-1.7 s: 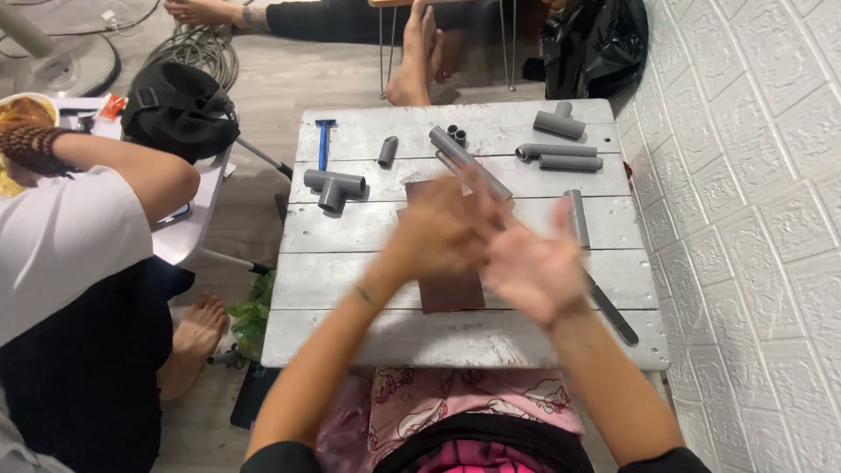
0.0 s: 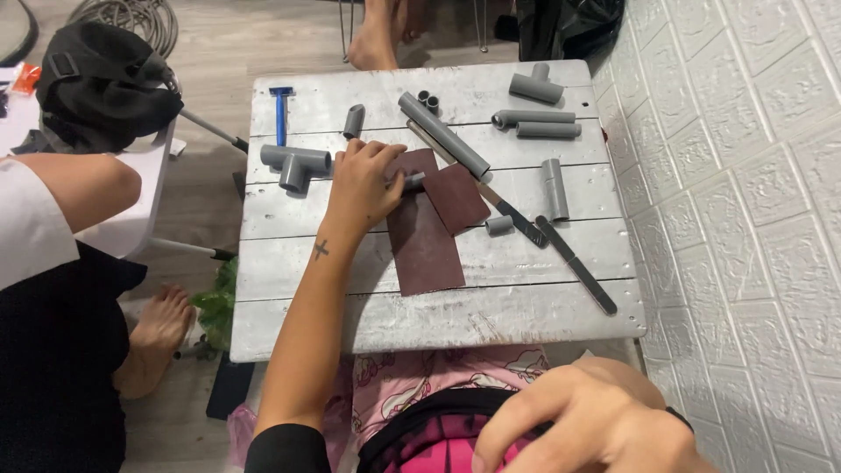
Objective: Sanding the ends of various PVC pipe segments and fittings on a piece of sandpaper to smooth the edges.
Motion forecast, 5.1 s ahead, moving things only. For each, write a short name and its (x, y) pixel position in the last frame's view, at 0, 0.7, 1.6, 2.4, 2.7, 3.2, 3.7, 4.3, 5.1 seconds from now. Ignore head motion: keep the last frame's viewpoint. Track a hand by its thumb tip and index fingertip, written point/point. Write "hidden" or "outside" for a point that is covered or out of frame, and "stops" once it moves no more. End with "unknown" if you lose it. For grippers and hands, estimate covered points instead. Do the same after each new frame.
short gray PVC pipe: (405, 183) (400, 177) (411, 157) (411, 154) (395, 144) (407, 152) (402, 156) (415, 163) (413, 166)
small folded sandpaper piece: (456, 198) (458, 207) (429, 152) (421, 140) (418, 152) (427, 143) (432, 150) stops
left hand: (397, 176)/(403, 150) (406, 186)/(408, 169) (424, 158)/(421, 140) (422, 154)/(420, 135) (409, 139)/(404, 122) (424, 156)/(418, 137) (418, 159)/(410, 134) (424, 167)/(420, 146) (425, 169)/(424, 149)
right hand: (535, 463)/outside (450, 212)/(430, 176) (436, 165)/(424, 124) (434, 167)/(421, 123) (427, 172)/(413, 131) (442, 155)/(420, 114) (447, 169)/(426, 128) stops

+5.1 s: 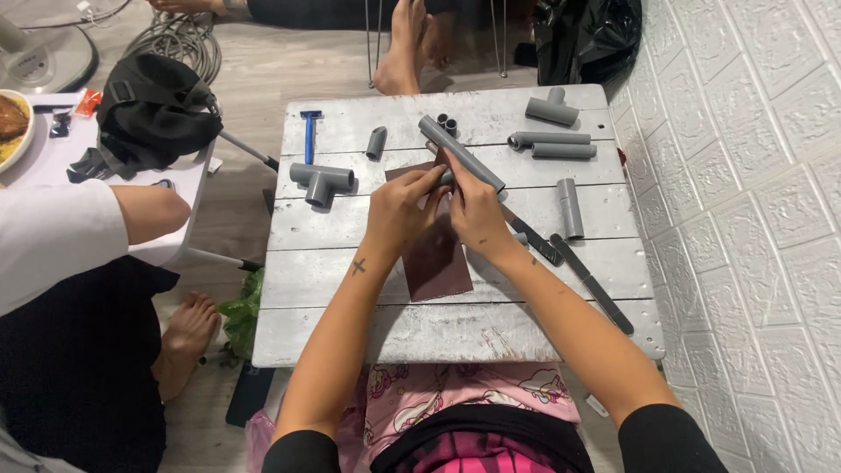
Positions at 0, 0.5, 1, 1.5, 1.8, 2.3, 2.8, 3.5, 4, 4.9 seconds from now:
short gray PVC pipe: (432, 183) (428, 179) (448, 234) (461, 162) (458, 165) (441, 156) (443, 157) (442, 164) stops
small folded sandpaper piece: (449, 172) (444, 171) (469, 162) (483, 165) (479, 161) (461, 167) (458, 164) (455, 163) (454, 163) (471, 164)
left hand: (444, 186)/(443, 167) (440, 183)/(439, 165) (459, 248)/(471, 225) (479, 183)/(478, 153) (472, 168)/(467, 148) (455, 161)/(449, 147) (453, 165)/(449, 148) (452, 167)/(448, 153) (449, 169)/(446, 154) (460, 168)/(451, 153)
right hand: (460, 190)/(443, 149) (457, 190)/(442, 149) (480, 177)/(466, 132) (472, 180)/(477, 130) (483, 175)/(476, 127) (469, 184)/(461, 141) (467, 182)/(457, 141) (463, 184)/(455, 141) (465, 182)/(454, 141) (476, 174)/(465, 134)

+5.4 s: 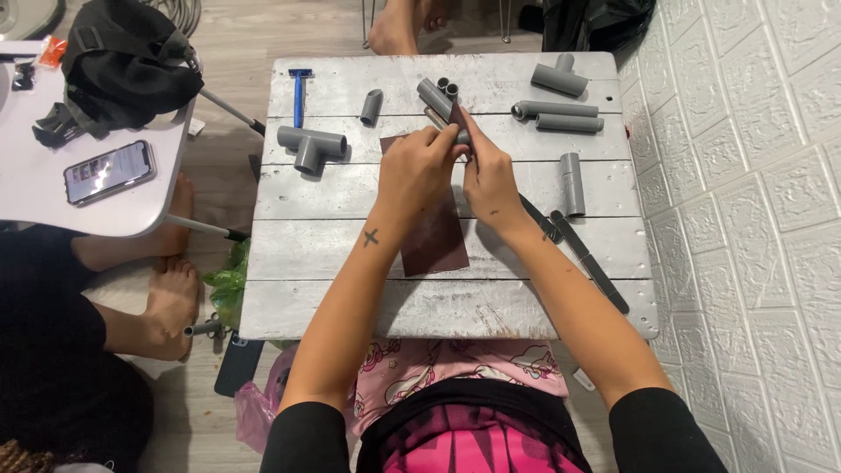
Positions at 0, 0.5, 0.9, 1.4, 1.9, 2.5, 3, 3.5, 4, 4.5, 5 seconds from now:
short gray PVC pipe: (449, 138) (451, 140) (448, 142) (444, 129) (442, 129) (447, 135) (453, 140) (403, 145) (241, 256) (260, 256) (443, 138)
small folded sandpaper piece: (463, 130) (464, 132) (461, 142) (459, 142) (458, 150) (460, 140) (464, 143) (611, 127) (702, 269) (702, 276) (479, 128)
left hand: (461, 138)/(452, 124) (461, 141)/(454, 123) (453, 142)/(446, 122) (448, 138)/(444, 120) (448, 136)/(444, 118) (457, 144)/(452, 127) (463, 149)/(460, 131) (417, 154)/(416, 127) (223, 250)/(252, 250) (261, 258)/(271, 255) (454, 152)/(447, 123)
right hand: (473, 149)/(460, 108) (474, 150)/(460, 111) (473, 167)/(457, 117) (471, 168)/(459, 115) (468, 164)/(459, 117) (471, 164)/(463, 115) (475, 170)/(467, 120) (610, 157)/(618, 103) (706, 278)/(705, 251) (714, 284)/(718, 263) (485, 159)/(478, 101)

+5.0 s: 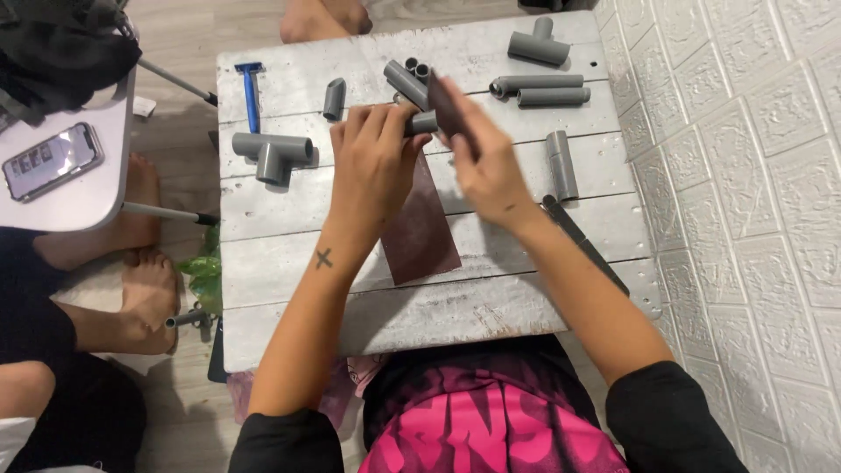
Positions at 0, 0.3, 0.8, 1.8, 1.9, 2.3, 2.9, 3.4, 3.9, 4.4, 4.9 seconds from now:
short gray PVC pipe: (410, 125) (401, 129) (405, 129) (424, 269) (431, 280) (414, 140) (416, 178) (413, 181) (410, 177) (406, 169) (404, 168)
small folded sandpaper piece: (449, 110) (441, 142) (433, 139) (514, 136) stops
long sandpaper sheet: (413, 214) (413, 214) (413, 214) (413, 214) (413, 214) (413, 214) (403, 199) (406, 199) (408, 201) (402, 190) (406, 197)
left hand: (424, 139)/(413, 108) (421, 135)/(409, 113) (424, 138)/(410, 117) (420, 297)/(452, 258) (426, 311)/(454, 270) (407, 161)/(393, 132) (374, 196)/(368, 160) (407, 250)/(375, 167) (409, 256)/(375, 167) (404, 244)/(370, 152) (408, 247)/(376, 157)
right hand: (459, 144)/(445, 81) (448, 155)/(429, 106) (448, 150)/(423, 108) (445, 239)/(427, 202) (454, 274)/(421, 234) (417, 154)/(418, 126) (404, 194)/(408, 153) (408, 202)/(405, 181) (412, 202)/(411, 179) (409, 197)/(403, 167) (413, 195)/(408, 169)

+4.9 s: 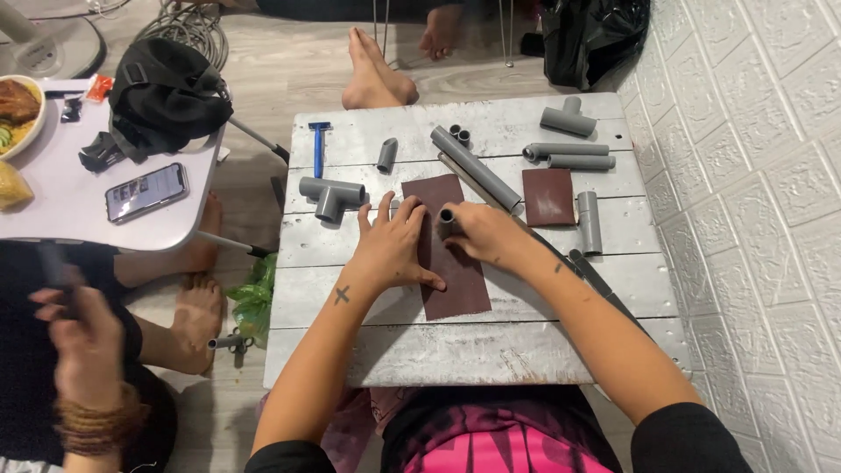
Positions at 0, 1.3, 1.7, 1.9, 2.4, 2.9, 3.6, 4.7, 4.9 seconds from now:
short gray PVC pipe: (445, 222) (446, 226) (453, 223) (448, 233) (454, 230) (449, 219) (467, 219) (453, 223) (466, 246)
left hand: (444, 293)/(421, 210) (441, 302)/(423, 216) (441, 302)/(424, 218) (442, 301)/(425, 218) (442, 299)/(427, 216) (441, 300)/(427, 217) (441, 299)/(426, 216) (452, 243)/(478, 209) (473, 253)/(483, 230)
right hand: (451, 246)/(449, 223) (449, 249)/(450, 231) (451, 248)/(453, 230) (450, 254)/(452, 236) (452, 252)/(457, 236) (451, 248)/(456, 228) (455, 251)/(458, 224) (462, 245)/(460, 249) (490, 230)/(479, 253)

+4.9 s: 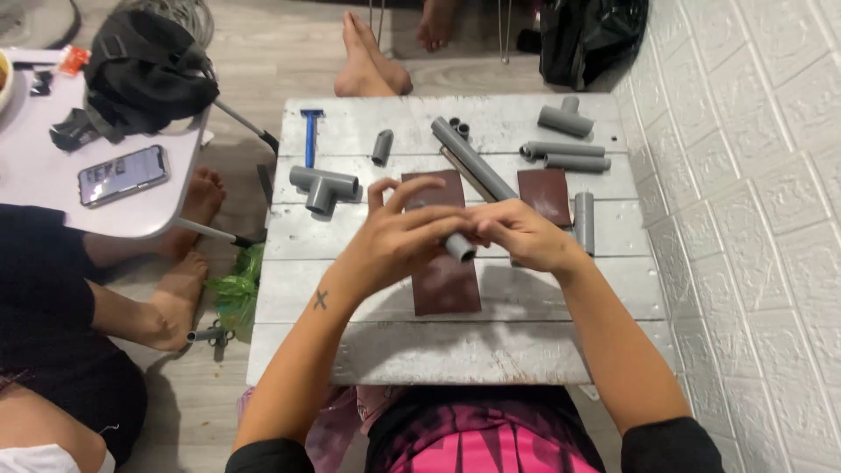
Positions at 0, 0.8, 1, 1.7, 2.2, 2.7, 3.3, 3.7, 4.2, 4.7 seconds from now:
short gray PVC pipe: (452, 239) (453, 194) (447, 187) (437, 183) (436, 188) (441, 195) (435, 195) (433, 197) (439, 201) (430, 189)
small folded sandpaper piece: (544, 194) (535, 193) (537, 197) (474, 176) (471, 182) (466, 188) (454, 191) stops
left hand: (459, 246)/(470, 223) (465, 200)/(462, 181) (455, 190)/(455, 174) (439, 186)/(449, 174) (442, 191)/(452, 178) (454, 195)/(454, 184) (452, 195)/(451, 193) (455, 203)/(453, 201) (453, 197)/(452, 189) (452, 200)/(447, 194)
right hand: (477, 223)/(465, 246) (517, 202)/(532, 165) (517, 202)/(540, 167) (474, 178)/(507, 201) (471, 187)/(467, 166) (464, 198)/(456, 163) (467, 202)/(445, 171) stops

